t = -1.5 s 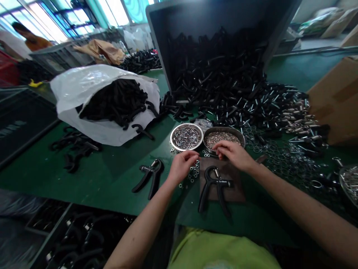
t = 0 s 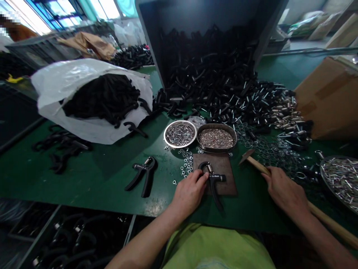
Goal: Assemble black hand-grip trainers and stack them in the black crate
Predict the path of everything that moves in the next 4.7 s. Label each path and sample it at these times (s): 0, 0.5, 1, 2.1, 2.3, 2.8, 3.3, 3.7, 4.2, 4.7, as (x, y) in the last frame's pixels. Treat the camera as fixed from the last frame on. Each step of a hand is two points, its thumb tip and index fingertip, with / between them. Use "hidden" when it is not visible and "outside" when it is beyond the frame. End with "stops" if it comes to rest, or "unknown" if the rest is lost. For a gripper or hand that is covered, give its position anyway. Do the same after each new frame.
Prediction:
wooden-handled hammer: (274, 178) (245, 184) (274, 182) hidden hidden (267, 173) (267, 173) (267, 173) (274, 176) (274, 180)
left hand: (204, 185)/(209, 174) (204, 186)/(203, 171) (205, 181)/(206, 172) (194, 120)/(192, 119) (194, 118)/(193, 118) (194, 118)/(195, 117) (194, 119)/(195, 117) (198, 122)/(198, 124) (212, 176)/(210, 176) (213, 175)/(212, 176)
right hand: (263, 174)/(263, 170) (238, 185)/(224, 171) (260, 177)/(255, 167) (197, 120)/(195, 120) (198, 120)/(196, 119) (209, 133)/(207, 132) (215, 162)/(214, 163) (213, 163)/(214, 163) (248, 168)/(246, 162) (261, 172)/(256, 166)

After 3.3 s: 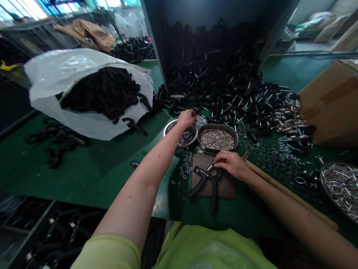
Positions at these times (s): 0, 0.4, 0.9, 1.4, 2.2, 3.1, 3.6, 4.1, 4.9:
wooden-handled hammer: (274, 183) (274, 183) (277, 183) (277, 187) (256, 188) (263, 188) (273, 182) (274, 178) (289, 192)
assembled black hand-grip trainer: (209, 181) (209, 181) (210, 178) (211, 178) (213, 179) (211, 179) (155, 165) (145, 170) (145, 170)
left hand: (195, 118)/(196, 116) (200, 122)/(200, 124) (212, 178)/(209, 177) (213, 177)/(212, 178) (213, 177)/(212, 175) (205, 186)/(202, 183) (154, 171)/(150, 171) (177, 122)/(178, 121) (175, 101)/(181, 105)
right hand: (215, 164)/(214, 165) (214, 165)/(214, 165) (249, 172)/(247, 165) (262, 176)/(256, 170) (242, 178)/(233, 166) (249, 183)/(238, 165) (264, 184)/(261, 169) (271, 180)/(264, 174) (283, 124)/(279, 124)

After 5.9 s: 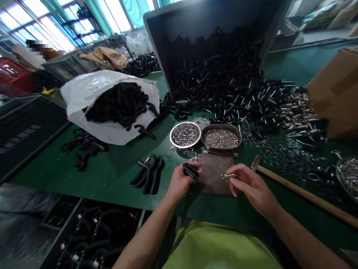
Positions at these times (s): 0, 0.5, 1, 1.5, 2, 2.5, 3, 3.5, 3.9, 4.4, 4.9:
black slotted grip handle: (191, 172) (205, 184) (217, 188) (226, 187) (214, 181) (221, 185) (225, 182) (215, 182) stops
silver coil spring: (228, 176) (225, 178) (230, 171) (231, 173) (220, 161) (226, 165) (233, 168) (222, 164) (214, 158) (208, 159) (207, 161)
adjustment screw with black knob: hidden hidden hidden hidden hidden hidden hidden hidden (264, 143) (219, 171) (219, 173)
left hand: (200, 171)/(199, 167) (218, 184)/(216, 180) (232, 184)/(229, 180) (243, 197)/(237, 189) (218, 163)/(225, 174) (226, 167)/(229, 180) (237, 176)/(234, 184) (221, 167)/(222, 179) (207, 158)/(218, 170) (211, 165)/(215, 169) (211, 167)/(214, 169)
right hand: (229, 179)/(228, 175) (224, 175)/(221, 175) (226, 174)/(226, 170) (232, 162)/(230, 164) (241, 151)/(240, 153) (229, 170)/(223, 170) (232, 177)/(226, 178) (303, 135)/(299, 133) (266, 146)/(266, 141) (222, 171)/(219, 170) (219, 168)/(214, 166)

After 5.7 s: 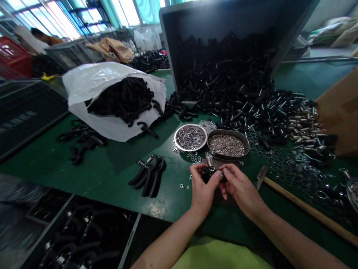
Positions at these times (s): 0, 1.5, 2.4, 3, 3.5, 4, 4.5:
black slotted grip handle: (210, 178) (217, 185) (216, 184) (208, 174) (215, 186) (215, 181) (216, 186)
silver coil spring: (210, 161) hidden (224, 174) (221, 168) (216, 163) (224, 171) (227, 179)
adjustment screw with black knob: (220, 176) (219, 184) (220, 185) (215, 171) (215, 171) (220, 180) (220, 186)
left hand: (217, 173)/(206, 167) (222, 197)/(216, 179) (223, 198)/(220, 173) (219, 179)/(211, 166) (205, 166)/(216, 172) (226, 193)/(220, 172) (223, 201)/(218, 178)
right hand: (222, 170)/(219, 170) (221, 175)/(214, 175) (202, 128)/(203, 128) (211, 124)/(210, 124) (221, 174)/(223, 174) (225, 176)/(226, 179) (270, 188)/(275, 185)

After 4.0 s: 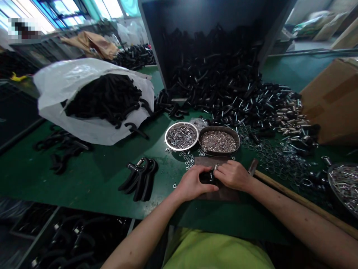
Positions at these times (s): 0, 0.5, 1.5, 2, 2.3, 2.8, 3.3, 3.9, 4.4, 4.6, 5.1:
wooden-handled hammer: (289, 193) (285, 190) (267, 194) (286, 192) stops
black slotted grip handle: (207, 179) (209, 183) (210, 182) (216, 182) (228, 191) (220, 192) (225, 210) (225, 208) (221, 206) (219, 209) (218, 210)
black hooked grip handle: (137, 130) (137, 130) (137, 130) (137, 130) (135, 131) (173, 169) (204, 198) (205, 194) (204, 189) (205, 194) (206, 197)
silver coil spring: (215, 168) (219, 175) (218, 173) (222, 162) (225, 168) (216, 163) (219, 174) (218, 176) (217, 175) (215, 180) (215, 186)
adjustment screw with black knob: (212, 177) (213, 183) (212, 181) (214, 179) (216, 177) (218, 173) (221, 189) (230, 187) hidden hidden hidden
left hand: (217, 190)/(212, 169) (216, 197)/(210, 175) (216, 196)/(208, 177) (215, 182)/(213, 168) (147, 128)/(142, 127) (185, 166)/(182, 152) (225, 201)/(213, 183) (228, 191)/(216, 175) (223, 200)/(207, 165) (225, 204)/(207, 172) (219, 207)/(210, 175)
right hand: (217, 173)/(218, 175) (260, 181)/(265, 177) (247, 182)/(240, 172) (222, 175)/(216, 170) (226, 177)/(222, 174) (222, 171)/(216, 171) (224, 187)/(219, 189) (228, 190)/(222, 184) (211, 178)/(215, 185) (210, 182)/(215, 190) (211, 186)/(212, 187)

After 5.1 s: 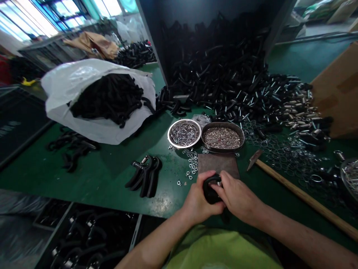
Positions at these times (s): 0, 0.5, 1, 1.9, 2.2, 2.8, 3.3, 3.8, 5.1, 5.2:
wooden-handled hammer: (291, 187) (291, 187) (291, 187) (291, 187) (291, 187) (285, 182) (251, 191) (286, 186) (247, 157) (247, 157)
black slotted grip handle: (223, 207) (215, 193) (215, 193) (216, 191) (217, 192) (217, 194) (216, 192) (204, 186) (202, 184) (202, 184)
black hooked grip handle: (210, 194) (200, 184) (200, 184) (200, 188) (201, 189) (203, 179) (201, 181) (206, 177) (217, 179) (217, 179)
silver coil spring: (219, 183) (208, 169) (208, 169) hidden hidden (209, 170) (210, 171) (210, 161) (206, 163) (206, 163)
adjustment screw with black knob: hidden (218, 178) (218, 178) hidden hidden (219, 179) (219, 177) hidden (200, 170) (200, 170)
left hand: (224, 204)/(213, 173) (185, 140)/(186, 140) (183, 133)/(183, 133) (206, 175)/(204, 177) (209, 177)/(207, 176) (207, 185)/(208, 177) (205, 187)/(205, 172) (207, 181)/(207, 173) (201, 119)/(199, 118) (202, 120)/(200, 118)
right hand: (215, 184)/(216, 184) (194, 138)/(194, 140) (188, 131)/(188, 132) (203, 168)/(202, 166) (202, 167)/(199, 163) (273, 177)/(277, 175) (242, 184)/(229, 170) (272, 181)/(268, 169) (206, 113)/(204, 113) (209, 120)/(208, 120)

